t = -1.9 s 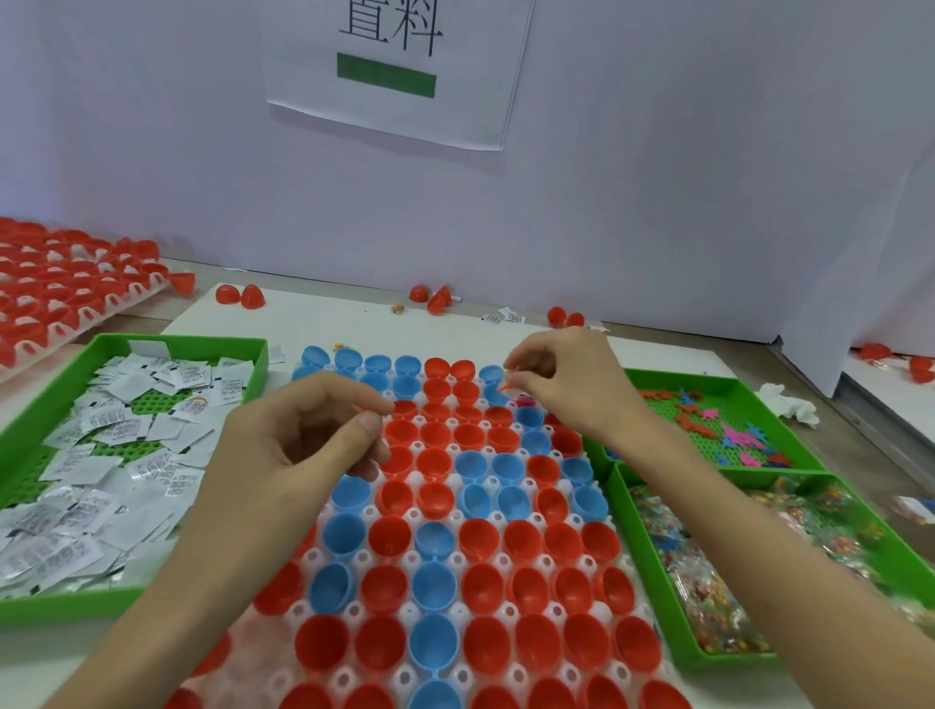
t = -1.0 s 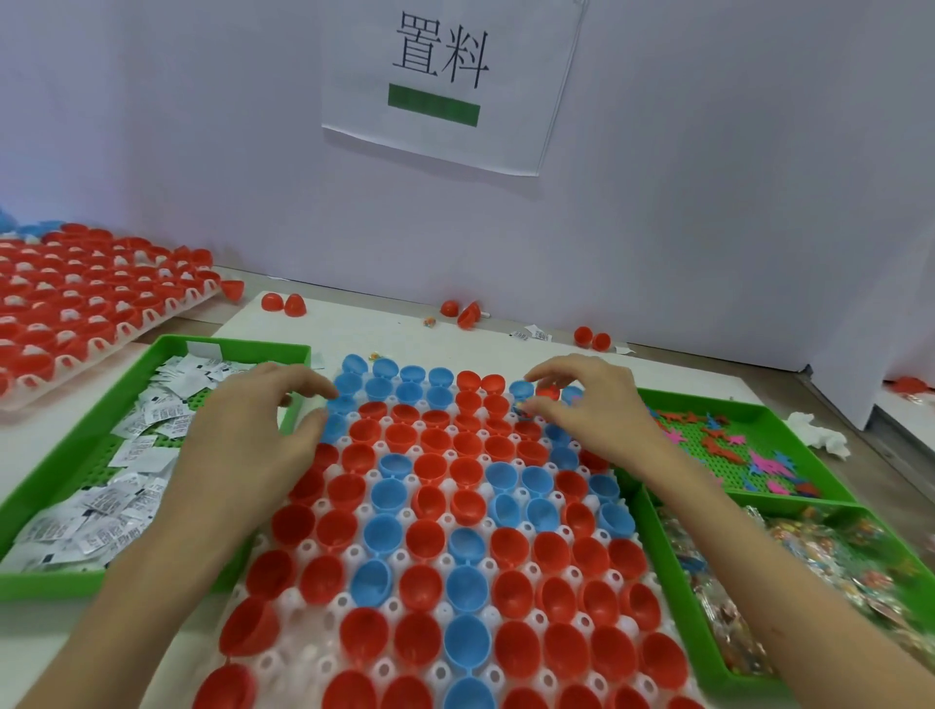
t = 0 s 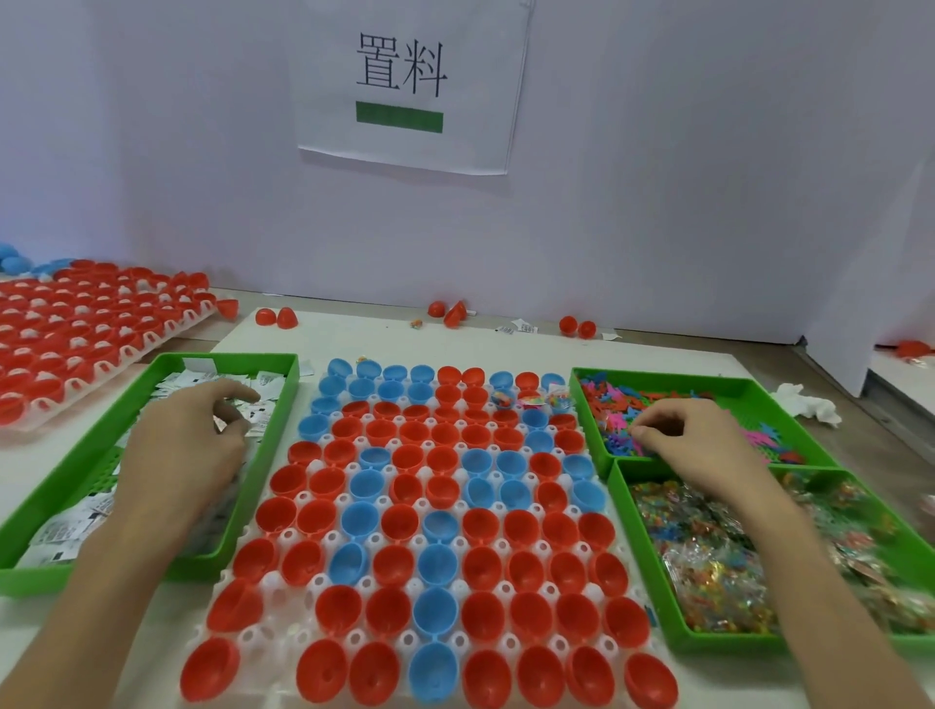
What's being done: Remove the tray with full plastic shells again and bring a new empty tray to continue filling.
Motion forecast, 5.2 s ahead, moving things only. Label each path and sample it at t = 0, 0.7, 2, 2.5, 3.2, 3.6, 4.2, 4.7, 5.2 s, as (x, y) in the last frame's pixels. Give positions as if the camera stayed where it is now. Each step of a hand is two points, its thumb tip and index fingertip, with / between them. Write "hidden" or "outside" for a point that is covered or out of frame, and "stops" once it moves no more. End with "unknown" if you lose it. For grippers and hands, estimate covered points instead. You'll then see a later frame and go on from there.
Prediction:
white paper slip: hidden (287, 390) (482, 425) (479, 431) (481, 435) (483, 439) stops
small pink plastic toy: hidden (652, 415) (488, 437) (487, 433) (487, 431) (488, 435) (487, 436) (492, 445) (495, 445)
small clear packet of colorful pieces: hidden hidden hidden hidden hidden hidden (666, 424) (590, 427) (496, 430)
left hand: (237, 419)/(256, 393) (285, 406)/(300, 378) (504, 454)/(498, 401) (502, 463)/(487, 412) (498, 456)/(484, 410) (499, 464)/(483, 418) (492, 450)/(482, 415) (509, 463)/(491, 421) (496, 445)/(488, 439)
right hand: (629, 426)/(626, 436) (651, 410)/(633, 392) (489, 440)/(496, 422) (625, 462)/(632, 470) (637, 497)/(621, 499) (640, 507)/(625, 503) (632, 441)/(648, 426) (499, 441)/(494, 429) (497, 456)/(498, 436)

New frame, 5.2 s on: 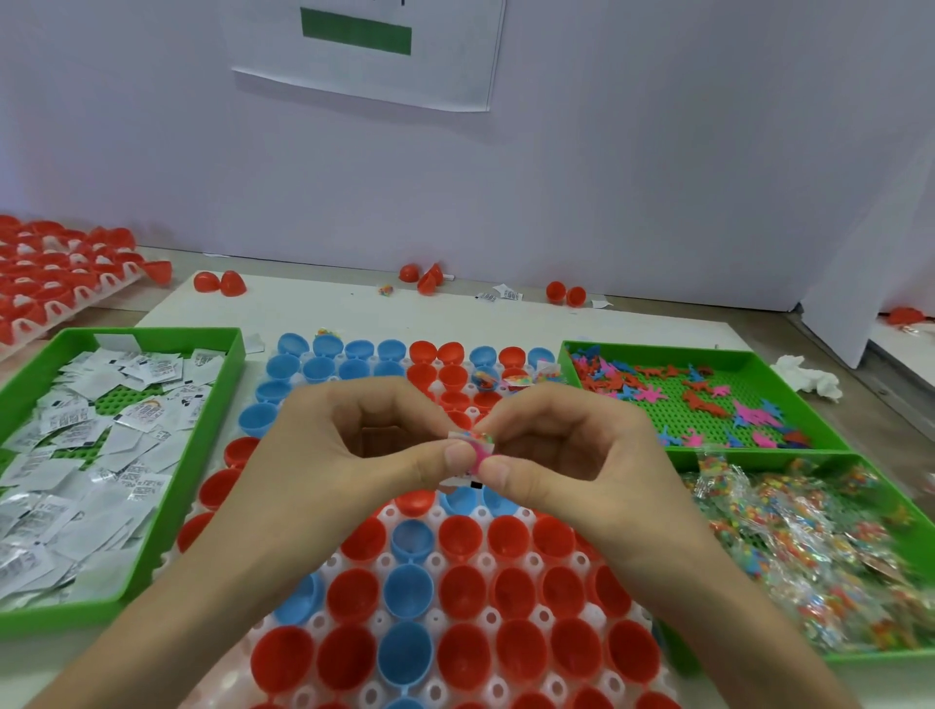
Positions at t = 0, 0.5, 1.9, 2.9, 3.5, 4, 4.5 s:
white paper slip: (465, 459) (471, 366) hidden hidden hidden hidden hidden
small pink plastic toy: (478, 452) (471, 361) (454, 376) stops
small clear packet of colorful pieces: (479, 437) (476, 374) hidden hidden hidden hidden hidden
white paper slip: hidden hidden hidden (144, 345) (141, 324) (331, 354) (411, 397)
small blue plastic toy: hidden hidden hidden hidden hidden (489, 373) (406, 406)
left hand: (480, 462)/(469, 450) (344, 336)/(368, 344) (153, 400)/(164, 400) (119, 334)/(116, 327) (127, 301)/(126, 293) (324, 357)/(333, 332) (391, 385)/(414, 386)
right hand: (480, 469)/(482, 444) (467, 365)/(472, 349) (575, 331)/(568, 331) (590, 382)/(588, 369) (621, 350)/(617, 357) (504, 373)/(492, 373) (419, 405)/(431, 404)

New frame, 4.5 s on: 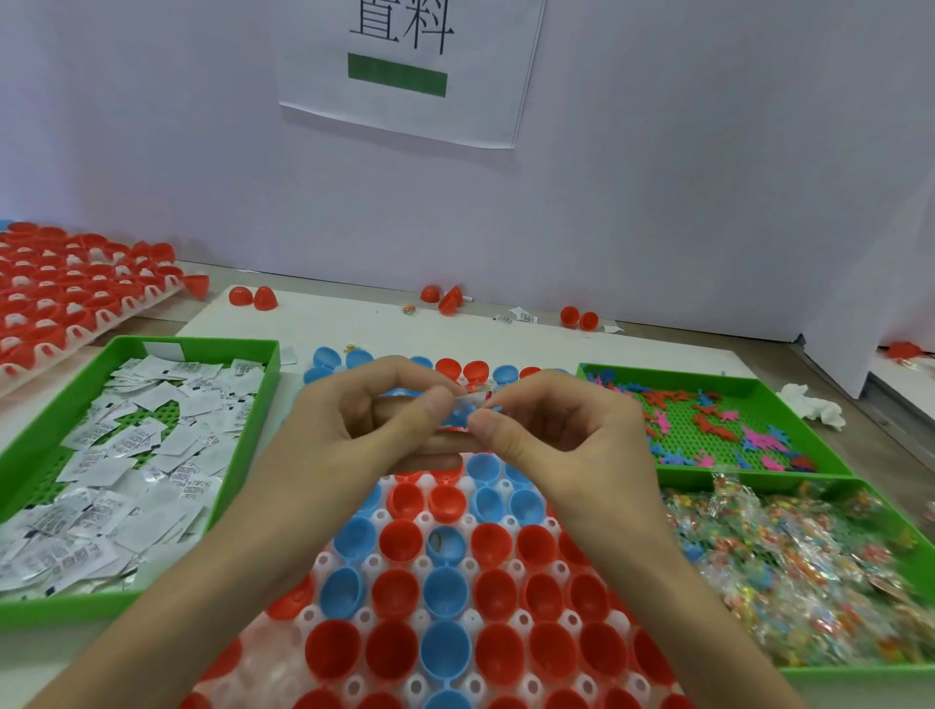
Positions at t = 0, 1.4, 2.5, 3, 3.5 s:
white paper slip: (465, 408) (499, 456) (453, 406) hidden hidden
small blue plastic toy: (460, 415) (497, 452) (453, 410) hidden hidden
left hand: (452, 396)/(468, 398) (494, 469)/(496, 441) (457, 419)/(451, 413) (342, 346)/(336, 329) (332, 346)/(329, 332)
right hand: (470, 415)/(480, 415) (497, 451)/(493, 439) (448, 417)/(449, 409) (432, 374)/(439, 376) (439, 385)/(442, 381)

